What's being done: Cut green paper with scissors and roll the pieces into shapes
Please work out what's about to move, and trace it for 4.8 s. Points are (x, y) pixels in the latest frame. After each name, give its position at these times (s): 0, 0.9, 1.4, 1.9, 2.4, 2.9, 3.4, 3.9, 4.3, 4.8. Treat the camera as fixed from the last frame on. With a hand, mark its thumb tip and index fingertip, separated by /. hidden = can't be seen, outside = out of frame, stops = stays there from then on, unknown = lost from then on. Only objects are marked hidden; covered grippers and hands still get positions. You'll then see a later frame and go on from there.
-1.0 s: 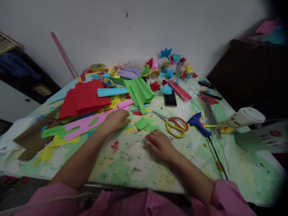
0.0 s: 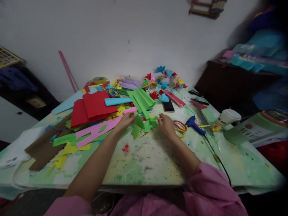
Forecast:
small green paper piece: hidden (138, 137) (154, 136) (151, 128) (138, 132) (137, 124) (152, 130) (152, 136) (151, 132) (135, 124)
stack of green paper squares: (148, 124) (145, 126) (152, 124) (154, 122) (153, 124) (156, 124) (157, 122) (157, 122) (157, 122) (156, 124)
left hand: (136, 114)/(136, 114) (135, 121)/(137, 122) (152, 144)/(151, 143) (148, 134)/(151, 133) (140, 138)/(141, 125) (136, 125)/(138, 124) (156, 126)/(153, 127) (156, 130)/(153, 127) (157, 132)/(154, 130) (136, 121)/(135, 117)
right hand: (158, 118)/(159, 115) (151, 127)/(150, 123) (160, 125)/(158, 122) (154, 130)/(153, 129) (156, 130)/(154, 128) (157, 131)/(158, 134) (156, 133)/(159, 137) (154, 134)/(154, 134) (153, 138)/(155, 137) (162, 128)/(162, 123)

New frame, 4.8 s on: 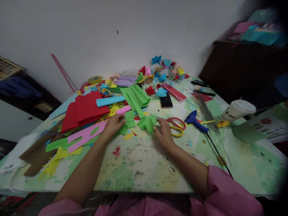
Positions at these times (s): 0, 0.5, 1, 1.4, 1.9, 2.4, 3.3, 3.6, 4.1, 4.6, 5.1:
small green paper piece: (129, 123) (130, 124) (139, 128) (144, 130) (145, 130) (145, 130) (145, 132) (145, 132) (146, 135) (148, 133) (150, 127)
thin yellow paper strip: (134, 131) (134, 131) (128, 139) (143, 144) (146, 142) (145, 144) (145, 144) (145, 144) (144, 145) (144, 144) (146, 137)
left hand: (128, 121)/(127, 117) (128, 125)/(128, 120) (137, 126)/(135, 124) (145, 132)/(142, 131) (143, 128)/(144, 131) (147, 133)/(146, 135) (147, 132)/(145, 134) (147, 133)/(145, 133) (148, 135)/(145, 137) (147, 134)/(145, 136) (148, 145)/(144, 143)
right hand: (155, 127)/(156, 122) (152, 131)/(152, 123) (150, 135)/(145, 125) (149, 135)/(147, 134) (150, 130)/(153, 133) (149, 132)/(152, 134) (149, 130)/(152, 136) (149, 131)/(151, 137) (147, 133)/(148, 137) (146, 136)/(149, 139) (156, 123)/(158, 127)

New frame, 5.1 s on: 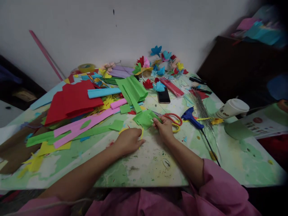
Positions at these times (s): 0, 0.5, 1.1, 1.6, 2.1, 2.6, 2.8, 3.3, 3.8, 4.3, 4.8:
small green paper piece: (147, 122) (145, 121) (145, 124) (144, 124) (143, 128) (140, 128) (140, 130) (140, 128) (141, 130) (142, 130) (143, 126)
thin yellow paper strip: (142, 132) (137, 127) (129, 120) stops
left hand: (144, 140)/(139, 138) (130, 117)/(127, 113) (143, 126)/(140, 129) (140, 122)/(142, 126) (141, 122)/(141, 125) (142, 125)/(141, 124) (142, 126)/(141, 126) (144, 131)/(140, 134) (144, 127)/(140, 133) (143, 125)/(142, 129) (143, 127)/(139, 124)
right hand: (153, 118)/(155, 122) (151, 120)/(152, 124) (146, 126)/(147, 134) (144, 128)/(148, 132) (145, 128)/(148, 135) (149, 132)/(145, 118) (148, 137)/(138, 128) (143, 128)/(145, 132) (143, 129)/(147, 132) (144, 129)/(145, 129) (148, 126)/(148, 121)

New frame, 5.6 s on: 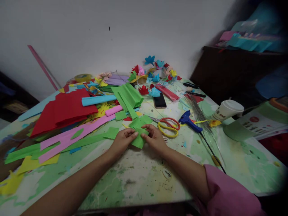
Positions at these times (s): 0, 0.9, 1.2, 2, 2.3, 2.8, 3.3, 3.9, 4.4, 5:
small green paper piece: (139, 139) (136, 136) (137, 138) (137, 136) (138, 135) (139, 136) (140, 134) (138, 134) (140, 132) (143, 130)
left hand: (140, 133)/(137, 136) (137, 131)/(135, 129) (137, 132)/(134, 126) (140, 136)/(141, 126) (141, 137)/(139, 127) (139, 136)/(141, 127) (140, 138)/(141, 128) (141, 139)/(140, 127) (140, 138)/(139, 125) (139, 131)/(140, 129)
right hand: (142, 135)/(142, 128) (147, 143)/(137, 131) (146, 139)/(136, 135) (140, 134)/(143, 137) (140, 135)/(142, 138) (142, 133)/(143, 135) (142, 131)/(144, 135) (141, 134)/(144, 137) (142, 134)/(148, 143) (147, 128)/(150, 139)

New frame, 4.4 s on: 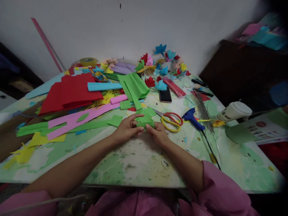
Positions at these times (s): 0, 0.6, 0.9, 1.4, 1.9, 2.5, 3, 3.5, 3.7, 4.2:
left hand: (144, 129)/(144, 116) (144, 122)/(144, 120) (145, 123)/(140, 130) (142, 125)/(137, 128) (144, 122)/(141, 121) (146, 125)/(143, 120) (146, 128)/(144, 120) (146, 129)/(144, 119) (146, 128)/(145, 120) (146, 133)/(146, 120)
right hand: (146, 125)/(151, 134) (152, 119)/(153, 130) (149, 122)/(149, 133) (145, 130)/(140, 127) (143, 129)/(141, 130) (144, 128)/(145, 129) stops

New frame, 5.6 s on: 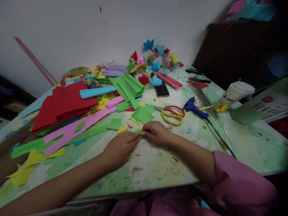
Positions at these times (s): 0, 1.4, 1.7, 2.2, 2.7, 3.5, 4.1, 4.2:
left hand: (136, 146)/(143, 140) (134, 146)/(140, 139) (134, 145)/(139, 139) (135, 146)/(142, 138) (134, 146)/(142, 139) (136, 149)/(142, 139) (137, 151)/(141, 139) (137, 152)/(141, 139)
right hand: (141, 134)/(143, 135) (140, 128)/(141, 128) (139, 129)/(140, 129) (139, 128)/(140, 129) (140, 127)/(142, 128) (140, 130)/(142, 119) stops

